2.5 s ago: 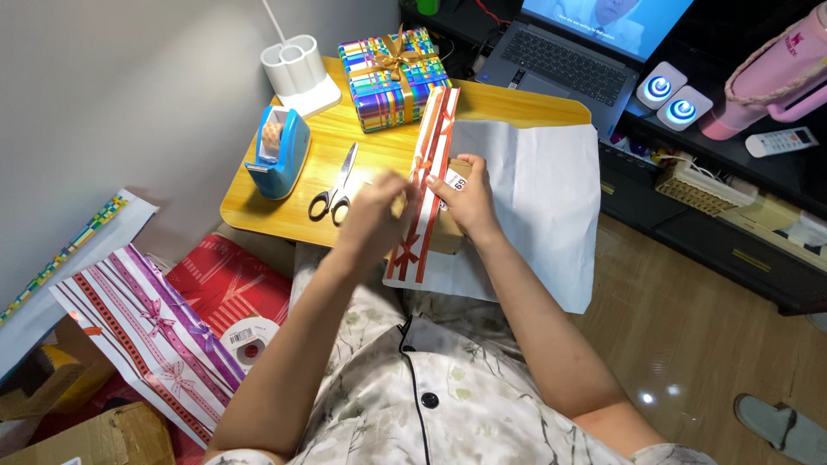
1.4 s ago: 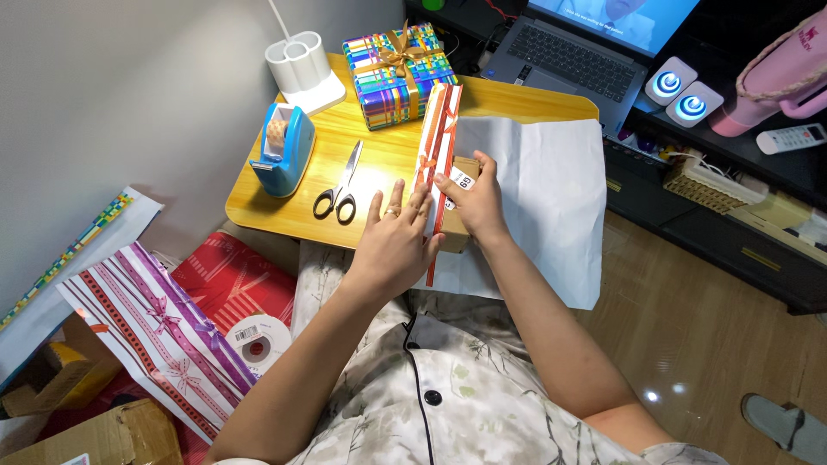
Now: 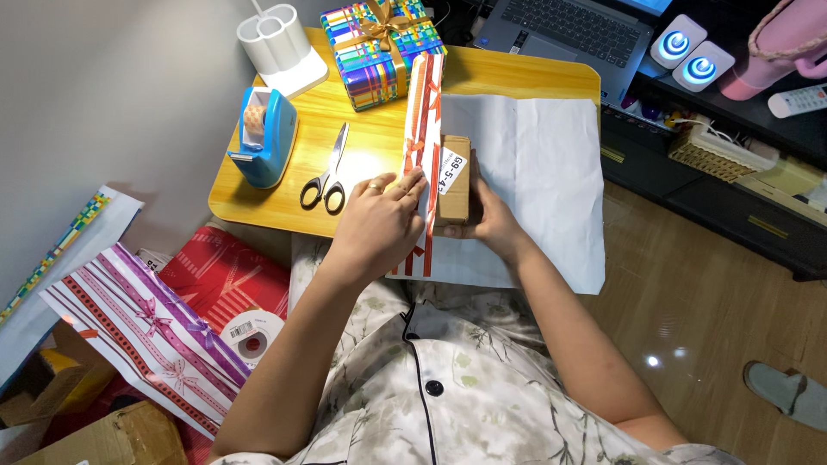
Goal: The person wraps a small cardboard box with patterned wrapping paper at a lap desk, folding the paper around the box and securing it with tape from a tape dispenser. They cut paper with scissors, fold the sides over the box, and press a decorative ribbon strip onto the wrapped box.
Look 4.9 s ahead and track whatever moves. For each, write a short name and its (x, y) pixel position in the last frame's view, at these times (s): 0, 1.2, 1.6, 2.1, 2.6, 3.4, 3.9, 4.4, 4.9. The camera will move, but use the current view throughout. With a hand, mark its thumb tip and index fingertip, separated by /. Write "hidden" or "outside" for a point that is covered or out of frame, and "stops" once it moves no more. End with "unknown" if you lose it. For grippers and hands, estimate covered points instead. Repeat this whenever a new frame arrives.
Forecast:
piece of clear tape: hidden hidden hidden hidden (258, 169) (416, 174) (432, 169) (430, 173) hidden
left hand: (415, 216)/(420, 182) (242, 138)/(239, 154) (249, 147)/(256, 158) (255, 158)/(266, 169) (262, 173)/(263, 179) (411, 172)/(411, 177) (432, 166)/(422, 181) (430, 173)/(414, 180) (433, 165)/(394, 178)
right hand: (442, 236)/(457, 161) (439, 187)/(469, 171) (436, 188)/(467, 170) (433, 188)/(463, 170) (434, 188)/(464, 169) (430, 188)/(459, 166) (424, 188)/(461, 167) (422, 186)/(459, 167) (421, 198)/(457, 168)

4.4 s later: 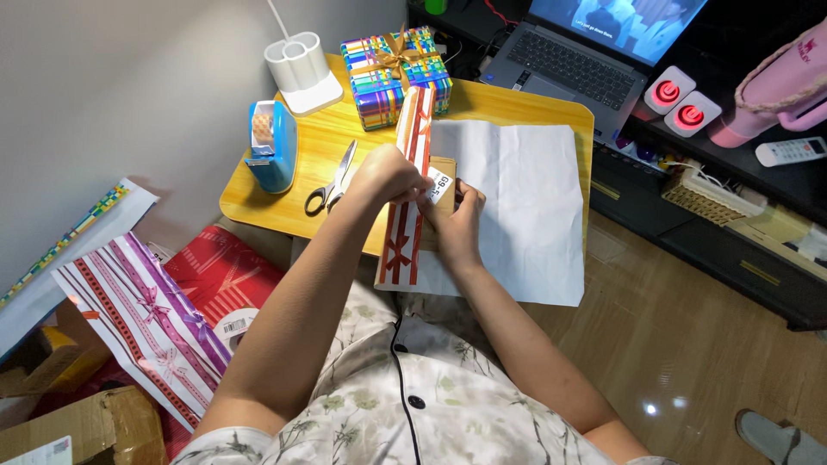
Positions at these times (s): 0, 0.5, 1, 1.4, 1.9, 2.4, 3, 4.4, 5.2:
small brown cardboard box: (437, 194) (436, 196) (443, 197) (442, 195) (443, 194) (439, 194) (436, 193) (415, 187) (415, 187)
red and white striped wrapping paper: (491, 208) (491, 209) (495, 210) (491, 210) (490, 209) (486, 208) (485, 207) (461, 211) (461, 211)
piece of clear tape: hidden hidden hidden hidden (278, 158) hidden hidden (370, 207) (380, 199)
left hand: (428, 185)/(413, 190) (432, 178)/(393, 187) (259, 136)/(250, 152) (265, 147)/(268, 157) (266, 157)/(274, 163) (266, 163)/(268, 165) (261, 167)/(262, 174) (357, 202)/(370, 215) (359, 200)/(368, 197)
right hand: (419, 197)/(457, 182) (418, 208)/(455, 183) (428, 207)/(462, 174) (427, 206)/(462, 175) (428, 205)/(460, 172) (426, 205)/(457, 171) (419, 203)/(452, 170) (381, 215)/(376, 203) (389, 206)/(388, 208)

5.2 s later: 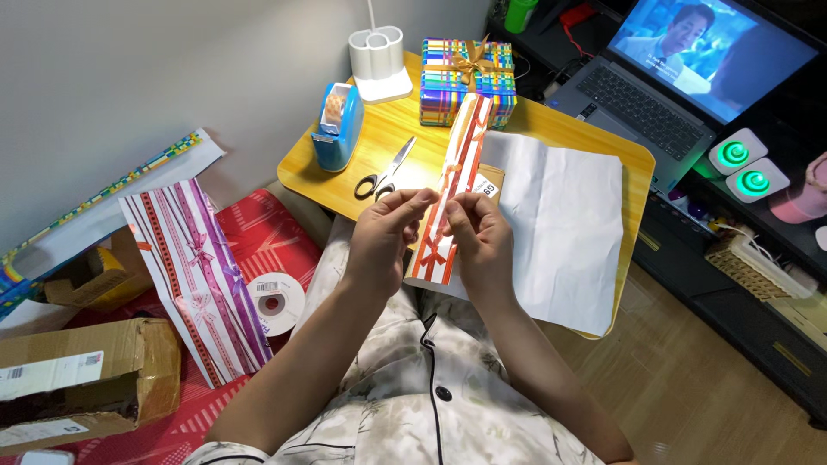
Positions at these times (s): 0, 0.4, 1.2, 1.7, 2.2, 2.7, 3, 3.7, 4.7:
small brown cardboard box: (486, 190) (486, 190) (479, 202) (481, 204) (476, 209) (475, 211) (485, 206) (471, 203) (479, 203)
piece of clear tape: (442, 198) (449, 206) (470, 207) (470, 210) hidden hidden hidden hidden hidden
left hand: (423, 195)/(430, 194) (424, 188)/(423, 183) (462, 210)/(455, 216) (464, 215)/(449, 201) (467, 233)/(424, 200) (469, 248)/(432, 185) (472, 256)/(444, 181) (487, 241)/(460, 178) (500, 243)/(462, 175)
right hand: (451, 206)/(447, 209) (456, 213)/(448, 212) (483, 222)/(481, 203) (486, 221)/(481, 207) (486, 223)/(479, 211) (490, 222)/(481, 212) (495, 222)/(487, 212) (484, 242)/(491, 218) (496, 231)/(505, 202)

